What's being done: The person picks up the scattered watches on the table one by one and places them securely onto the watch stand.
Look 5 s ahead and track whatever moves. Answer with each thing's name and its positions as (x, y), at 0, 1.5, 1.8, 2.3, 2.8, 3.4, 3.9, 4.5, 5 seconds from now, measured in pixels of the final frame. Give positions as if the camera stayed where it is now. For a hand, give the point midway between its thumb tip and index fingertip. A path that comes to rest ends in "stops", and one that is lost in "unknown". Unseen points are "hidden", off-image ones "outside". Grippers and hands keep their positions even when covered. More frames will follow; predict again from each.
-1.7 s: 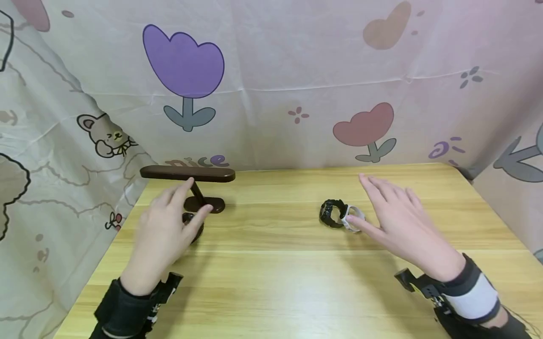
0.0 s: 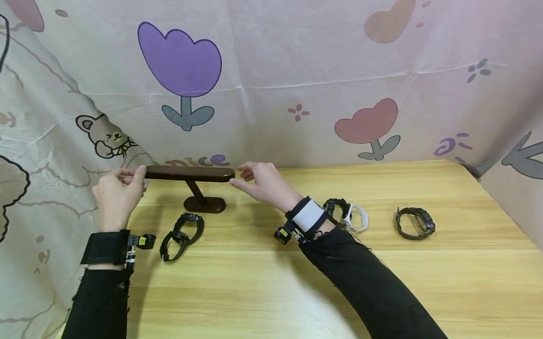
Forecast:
dark wooden T-shaped watch stand: (191, 181) (209, 180) (217, 181) (228, 183) (241, 187) (249, 193) (251, 194) (258, 195) (258, 196)
left hand: (140, 170) (164, 162) (176, 162) (189, 159) (208, 158) (231, 157) (246, 161) (264, 166) (235, 183)
right hand: (236, 176) (246, 179) (256, 182) (266, 191) (275, 206) (271, 231) (263, 237) (254, 242) (293, 169)

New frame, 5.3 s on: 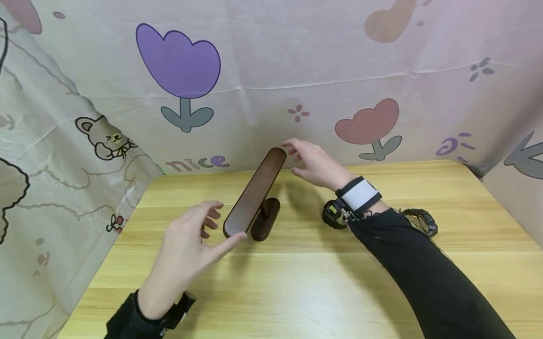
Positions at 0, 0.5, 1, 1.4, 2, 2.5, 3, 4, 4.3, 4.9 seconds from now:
dark wooden T-shaped watch stand: (258, 197) (258, 197) (261, 196) (267, 194) (274, 194) (279, 195) (283, 195) stops
left hand: (236, 223) (241, 229) (237, 227) (232, 216) (228, 196) (233, 187) (236, 190) (237, 192) (237, 192) (231, 191)
right hand: (290, 157) (284, 157) (292, 159) (308, 165) (329, 184) (336, 194) (339, 194) (340, 193) (341, 198) (336, 214)

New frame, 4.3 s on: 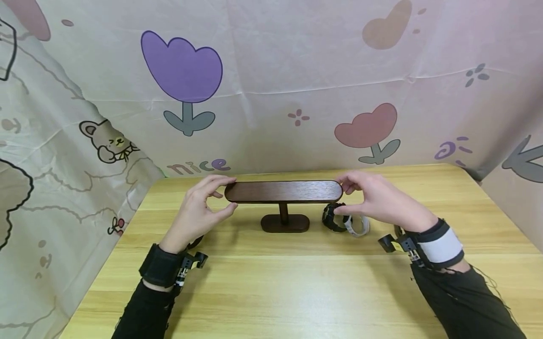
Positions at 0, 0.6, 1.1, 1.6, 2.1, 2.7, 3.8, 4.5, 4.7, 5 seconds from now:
black round-faced sports watch: (335, 218) (335, 218) (334, 217) (335, 214) (336, 205) (341, 191) (354, 175) (357, 174) (355, 175) (351, 179)
white fitness band: (358, 224) (358, 224) (358, 224) (358, 224) (357, 224) (357, 220) (374, 230) stops
right hand: (341, 200) (336, 216) (331, 216) (336, 213) (339, 208) (344, 193) (361, 179) (364, 178) (363, 180) (358, 184)

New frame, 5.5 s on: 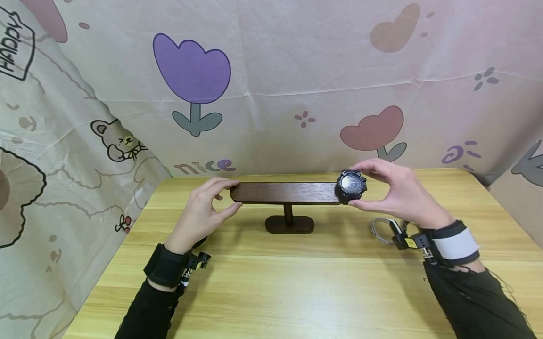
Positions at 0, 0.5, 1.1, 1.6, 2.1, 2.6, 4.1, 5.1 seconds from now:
black round-faced sports watch: (350, 186) (340, 190) (328, 194) (322, 194) (316, 195) (309, 194) (295, 194) (295, 194)
right hand: (357, 190) (347, 196) (334, 198) (328, 199) (321, 199) (316, 198) (301, 199) (303, 197)

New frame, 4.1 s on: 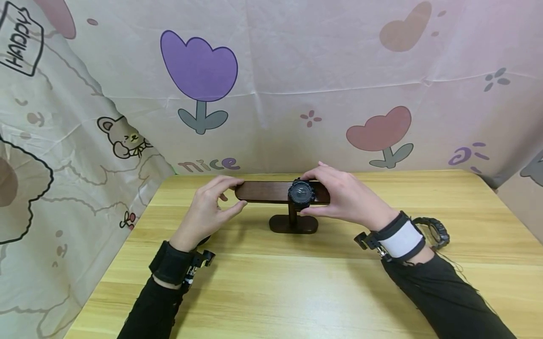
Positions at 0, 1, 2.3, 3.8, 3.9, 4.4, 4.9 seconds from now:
left hand: (247, 194) (247, 194) (247, 193) (309, 247) (312, 251) (318, 259) (318, 260)
right hand: (307, 199) (308, 197) (352, 197) (398, 228) (398, 230) (397, 235) (394, 235)

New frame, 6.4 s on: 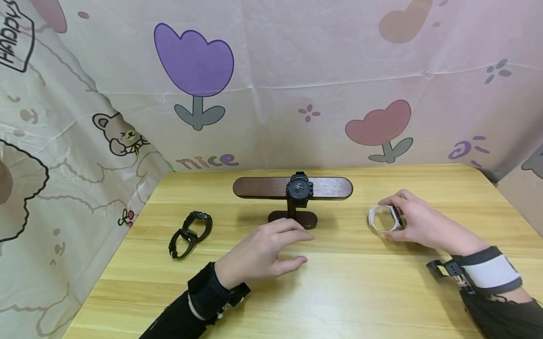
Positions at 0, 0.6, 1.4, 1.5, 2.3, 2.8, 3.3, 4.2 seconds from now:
white fitness band: (384, 218) (387, 210) (385, 203) (384, 203) (379, 202) (377, 196) (374, 193) (357, 189)
left hand: (314, 253) (309, 245) (305, 241) (304, 240) (293, 229) (273, 213) (256, 199) (245, 191)
right hand: (389, 222) (391, 213) (390, 206) (388, 206) (382, 204) (378, 197) (379, 196) (363, 192)

